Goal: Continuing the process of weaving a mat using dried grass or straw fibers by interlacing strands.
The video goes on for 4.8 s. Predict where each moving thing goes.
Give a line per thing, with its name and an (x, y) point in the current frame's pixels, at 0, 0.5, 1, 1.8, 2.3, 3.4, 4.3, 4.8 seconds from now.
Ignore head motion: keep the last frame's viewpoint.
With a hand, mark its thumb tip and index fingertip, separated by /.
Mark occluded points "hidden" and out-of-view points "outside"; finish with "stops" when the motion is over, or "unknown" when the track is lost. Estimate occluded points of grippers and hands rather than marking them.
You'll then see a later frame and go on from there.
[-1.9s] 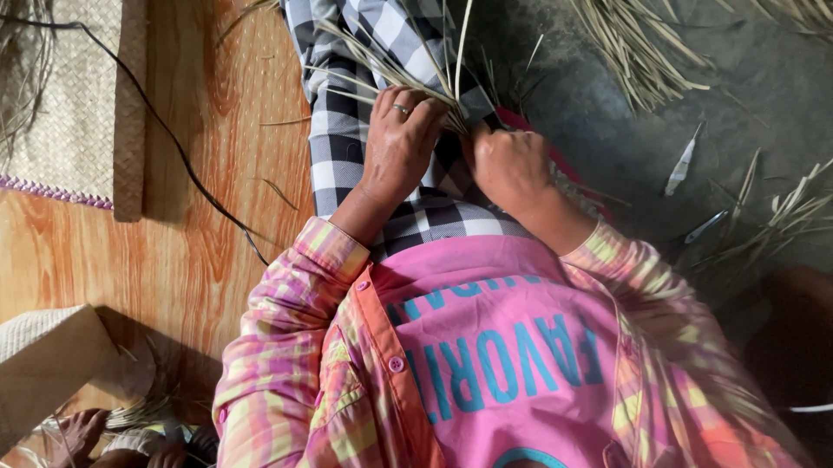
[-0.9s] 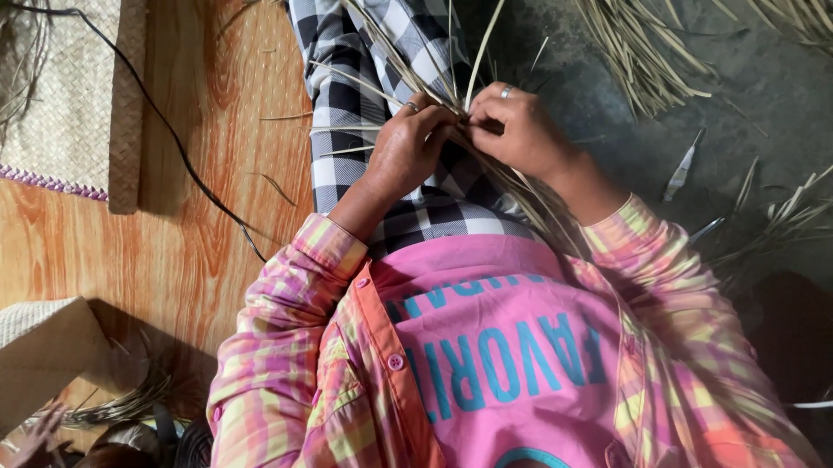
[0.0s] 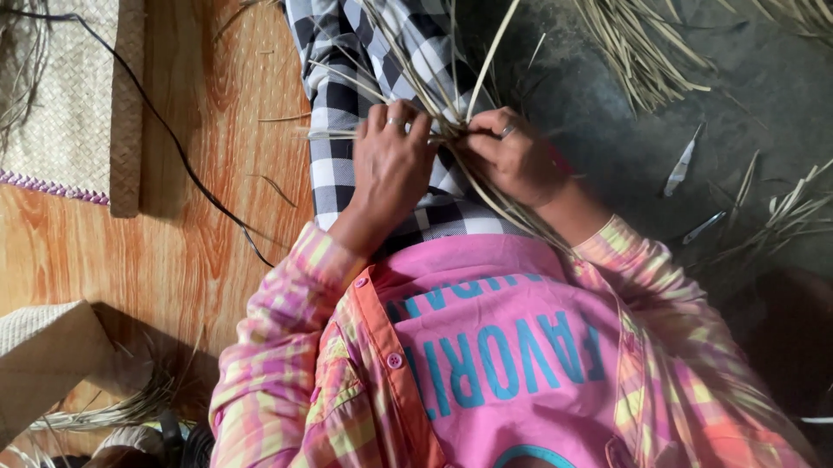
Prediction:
left hand: (436, 137)/(430, 129) (443, 133)/(457, 121) (449, 134)/(447, 131) (447, 132)/(443, 129) (446, 142)/(440, 134) (447, 127)/(448, 127) (454, 130)/(442, 136) (438, 120)/(431, 129)
right hand: (464, 146)/(463, 142) (452, 146)/(455, 145) (472, 130)/(467, 138) (457, 130)/(452, 129) (442, 130)/(443, 130) (514, 129)/(516, 127) (503, 150)/(480, 161) (477, 164)/(481, 100)

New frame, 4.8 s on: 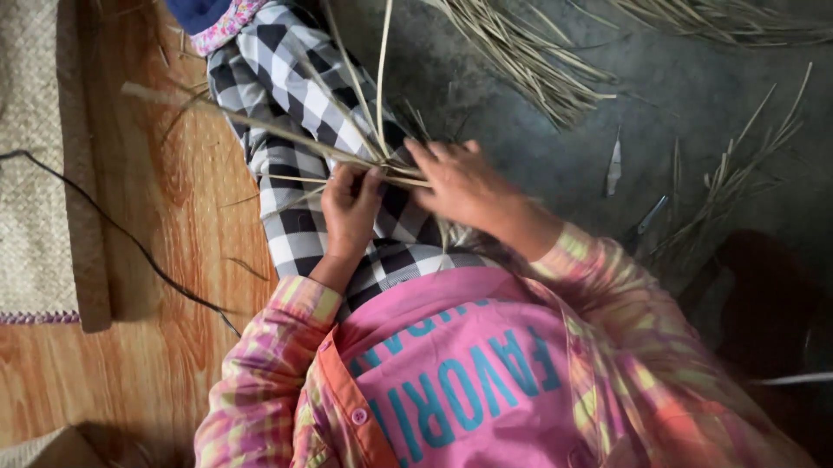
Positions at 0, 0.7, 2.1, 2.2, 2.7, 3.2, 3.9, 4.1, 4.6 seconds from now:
single dried straw strand: hidden (456, 7) outside outside (478, 158) (371, 208) hidden hidden hidden
left hand: (375, 170)/(371, 179) (387, 176)/(381, 181) (388, 170)/(382, 176) (387, 172)/(381, 177) (384, 170)/(387, 178) (385, 163)/(390, 185) (381, 177)/(385, 166) (379, 174)/(383, 166) (377, 168)/(376, 159)
right hand: (424, 199)/(413, 143) (482, 54)/(488, 50) outside outside (522, 127)/(497, 132) (403, 140)/(409, 148) (405, 142)/(396, 148) (406, 145)/(392, 147) (398, 149)/(392, 149)

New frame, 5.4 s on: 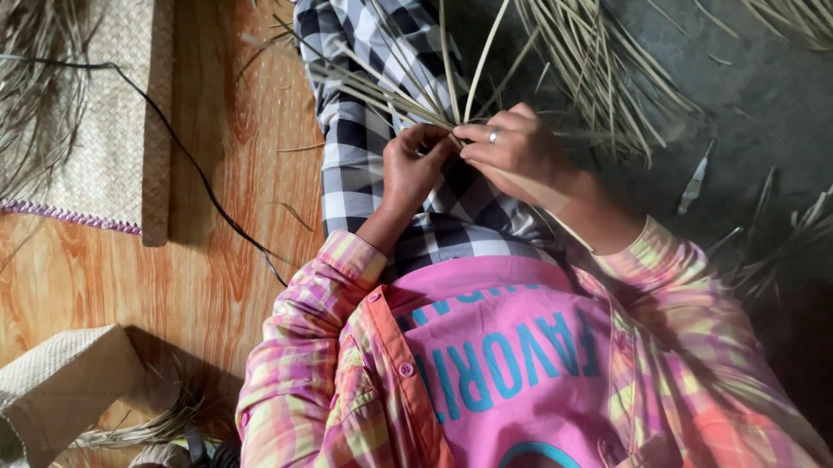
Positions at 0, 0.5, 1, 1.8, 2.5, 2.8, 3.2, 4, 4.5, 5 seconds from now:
single dried straw strand: hidden hidden hidden hidden hidden hidden hidden hidden (588, 56) (627, 69)
left hand: (451, 142)/(451, 137) (448, 151)/(446, 142) (447, 146)/(453, 133) (444, 142)/(447, 136) (449, 145)/(448, 142) (455, 142)/(445, 143) (456, 153)/(444, 147) stops
right hand: (462, 154)/(467, 156) (450, 138)/(449, 127) (468, 109)/(470, 105) (464, 145)/(452, 145) (471, 134)/(478, 136) (471, 165)/(476, 170) (482, 185)/(480, 179) (547, 101)/(545, 94) (596, 75)/(598, 76) (632, 78)/(627, 71)

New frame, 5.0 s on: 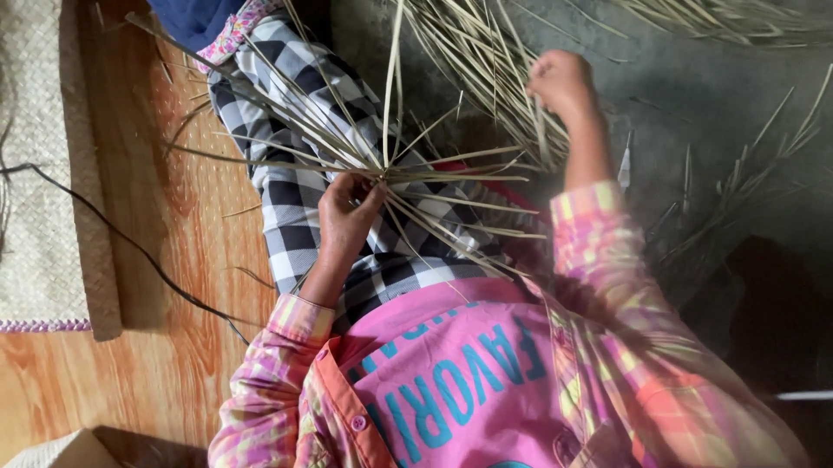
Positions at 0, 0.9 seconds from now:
single dried straw strand: (531, 78) (381, 181)
left hand: (382, 188)/(374, 185) (368, 186)/(362, 168)
right hand: (537, 85)/(531, 80) (426, 149)/(423, 150)

